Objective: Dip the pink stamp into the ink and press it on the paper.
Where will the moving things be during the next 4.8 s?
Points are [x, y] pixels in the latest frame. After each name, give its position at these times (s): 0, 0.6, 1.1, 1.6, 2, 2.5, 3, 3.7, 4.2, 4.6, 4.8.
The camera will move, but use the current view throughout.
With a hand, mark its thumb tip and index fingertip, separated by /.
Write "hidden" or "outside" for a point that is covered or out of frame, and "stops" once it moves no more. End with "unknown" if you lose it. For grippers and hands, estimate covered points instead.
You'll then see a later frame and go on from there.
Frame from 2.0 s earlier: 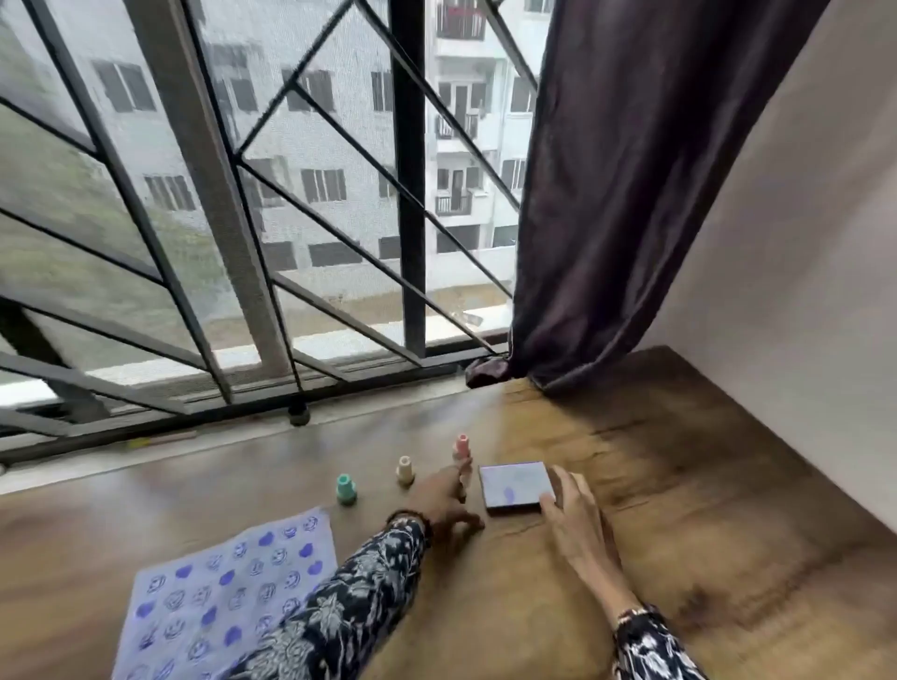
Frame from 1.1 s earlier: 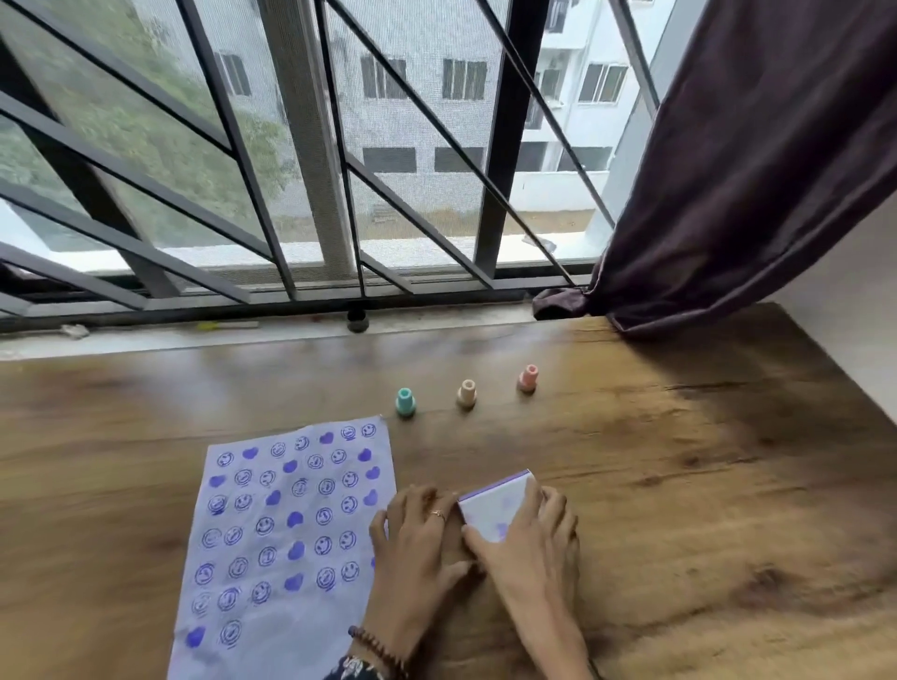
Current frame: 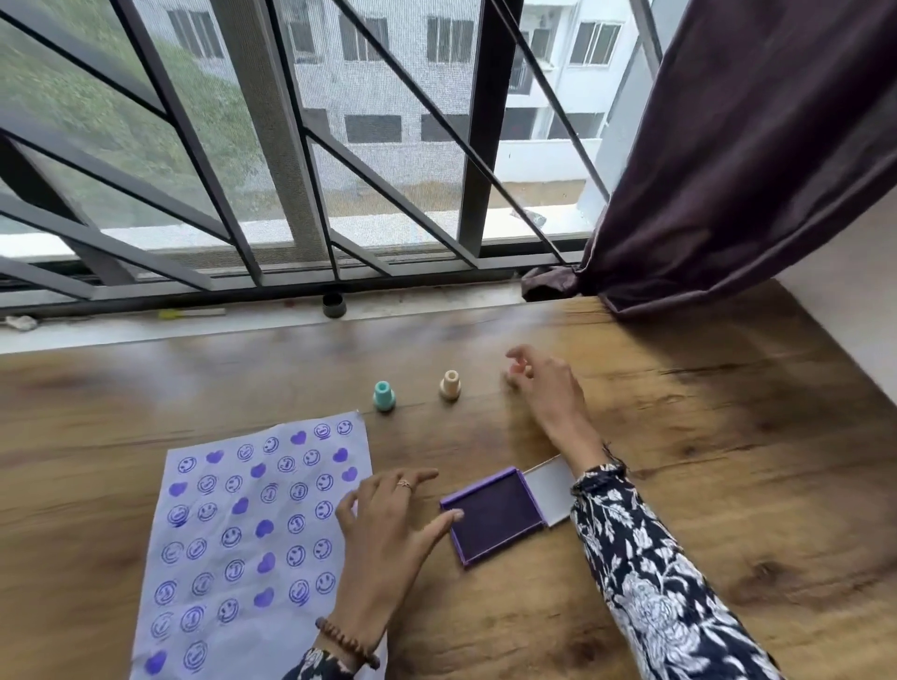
pink stamp: [517, 370] [486, 484] [508, 506] [525, 469] [488, 512] [294, 622] [220, 654] [270, 605] [486, 491] [492, 463] [478, 457]
pink stamp cap with yellow smiley: hidden [468, 478] [418, 487] [423, 489] [423, 489] [423, 489] [423, 489] [423, 489] [418, 492] [445, 456] [454, 454]
left hand: [463, 506]/[441, 467] [484, 488]/[482, 469] [420, 502]/[432, 467] [477, 565]/[457, 478] [479, 565]/[454, 466] [231, 626]/[252, 535] outside/[187, 555] outside/[184, 546] [402, 505]/[417, 473] [444, 471]/[453, 460] [451, 466]/[463, 456]
right hand: [510, 370]/[507, 351] [490, 483]/[467, 471] [515, 518]/[507, 497] [525, 459]/[517, 463] [497, 497]/[493, 499] [283, 624]/[264, 641] [193, 679]/[197, 663] [253, 606]/[252, 605] [492, 489]/[479, 493] [486, 465]/[482, 459] [480, 466]/[480, 446]

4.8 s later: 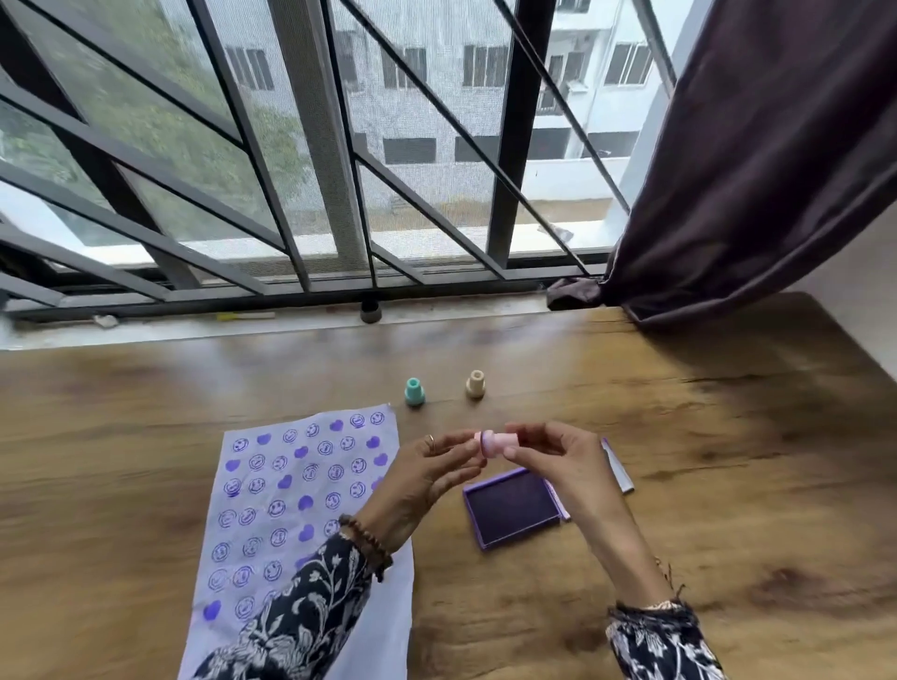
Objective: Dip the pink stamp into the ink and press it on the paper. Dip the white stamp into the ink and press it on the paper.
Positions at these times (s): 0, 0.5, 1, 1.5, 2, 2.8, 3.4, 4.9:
pink stamp: [499, 443] [504, 429] [542, 373] stops
cream white stamp: [476, 384] [476, 384] [476, 384] [488, 406] [496, 457] [527, 440] [431, 533] [317, 558]
white stamp cap: hidden hidden hidden hidden [482, 457] [451, 477] [320, 510] [281, 561]
left hand: [475, 449]/[486, 442] [490, 432]/[498, 423] [490, 398]/[466, 364] [490, 416]/[492, 404] [497, 474]/[489, 449] [462, 483]/[453, 484] [336, 517]/[325, 516] [279, 575]/[306, 553]
right hand: [502, 452]/[501, 431] [505, 432]/[506, 415] [538, 366]/[534, 349] [477, 411]/[479, 379] [508, 449]/[491, 451] [526, 436]/[526, 434] [412, 538]/[416, 540] [314, 580]/[320, 544]

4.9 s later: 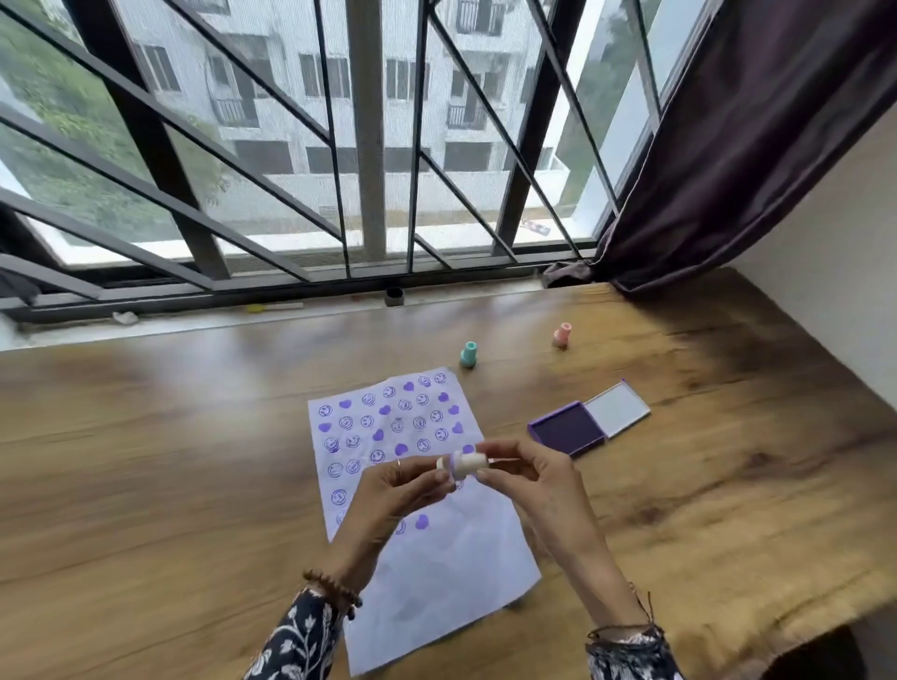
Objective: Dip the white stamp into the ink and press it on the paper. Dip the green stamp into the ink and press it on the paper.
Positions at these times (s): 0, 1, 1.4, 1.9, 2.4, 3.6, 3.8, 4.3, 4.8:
cream white stamp: [468, 463] [536, 359] [535, 342] stops
green stamp: [468, 353] [468, 353] [474, 358] [550, 382] [608, 401] [569, 415] [521, 460] [449, 506] [479, 462]
green stamp cap: hidden hidden hidden [541, 386] [563, 412] [532, 417] [452, 440] [412, 479] [421, 463]
left hand: [449, 474]/[458, 461] [522, 373]/[507, 353] [483, 364]/[471, 348] [553, 398]/[546, 373] [572, 426]/[569, 406] [543, 425]/[535, 421] [463, 449]/[454, 441] [421, 492]/[413, 481] [432, 478]/[427, 456]
right hand: [474, 475]/[474, 448] [543, 356]/[542, 345] [541, 330]/[534, 320] [553, 385]/[547, 374] [616, 399]/[609, 394] [561, 416]/[565, 414] [510, 466]/[513, 457] [461, 497]/[445, 498] [485, 470]/[471, 454]

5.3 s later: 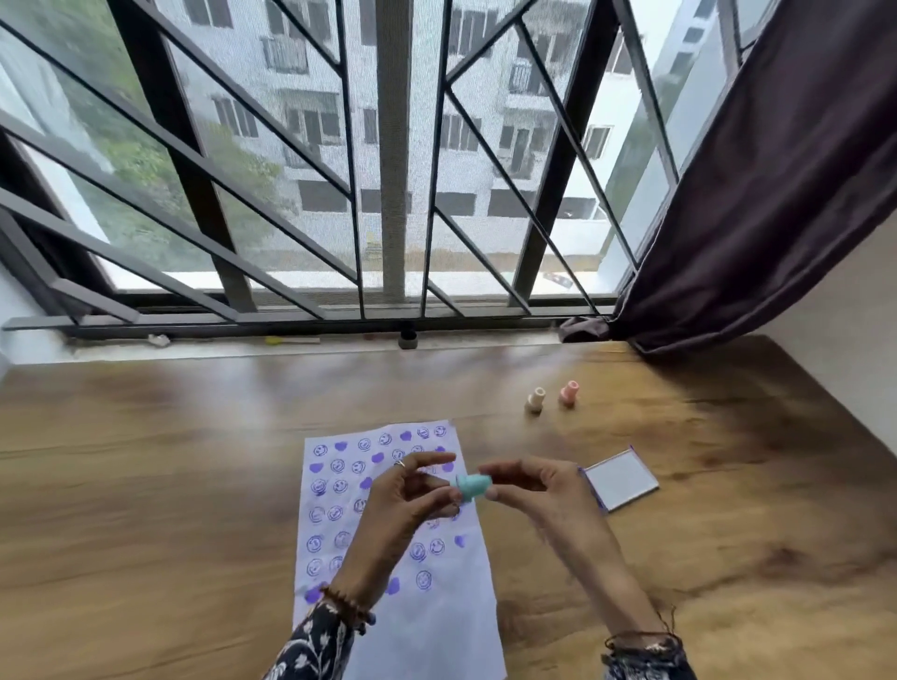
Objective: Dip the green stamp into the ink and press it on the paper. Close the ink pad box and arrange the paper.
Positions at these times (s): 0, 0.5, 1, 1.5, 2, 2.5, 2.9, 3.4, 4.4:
purple ink pad box: [562, 500] [562, 500] [562, 500] [562, 500] [562, 500] [561, 498] [562, 499] [562, 497] [600, 477]
white ink pad lid: [619, 480] [619, 480] [619, 480] [617, 480] [609, 463] [571, 509] [569, 505] [566, 504] [597, 476]
green stamp: [472, 485] [492, 432] [480, 414] stops
left hand: [456, 493]/[457, 463] [497, 449]/[491, 435] [486, 418]/[473, 404] [557, 536]/[517, 462] [549, 531]/[519, 473] [543, 528]/[517, 469] [540, 526]/[515, 470] [539, 527]/[515, 470] [579, 512]/[563, 485]
right hand: [484, 494]/[477, 469] [515, 441]/[515, 416] [582, 450]/[577, 435] [632, 496]/[657, 474] [611, 476]/[611, 462] [550, 502]/[570, 485] [545, 516]/[573, 484] [541, 513]/[568, 477] [625, 499]/[624, 474]

